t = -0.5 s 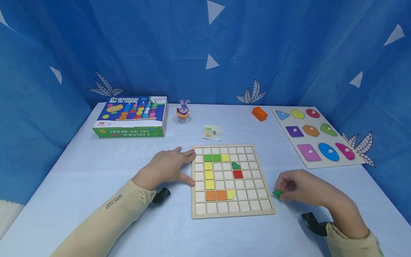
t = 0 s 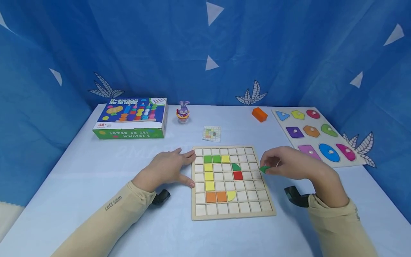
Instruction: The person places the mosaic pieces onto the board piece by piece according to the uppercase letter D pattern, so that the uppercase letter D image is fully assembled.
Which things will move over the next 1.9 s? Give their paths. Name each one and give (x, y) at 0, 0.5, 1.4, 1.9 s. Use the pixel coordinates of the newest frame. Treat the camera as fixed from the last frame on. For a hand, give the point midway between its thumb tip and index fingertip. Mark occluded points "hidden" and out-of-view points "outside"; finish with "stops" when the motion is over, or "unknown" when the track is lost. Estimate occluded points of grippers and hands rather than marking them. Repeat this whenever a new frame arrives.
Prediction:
green quarter-circle mosaic piece: (264, 169) (259, 164) (241, 183) (240, 184)
right hand: (264, 173) (258, 169) (243, 182) (242, 185)

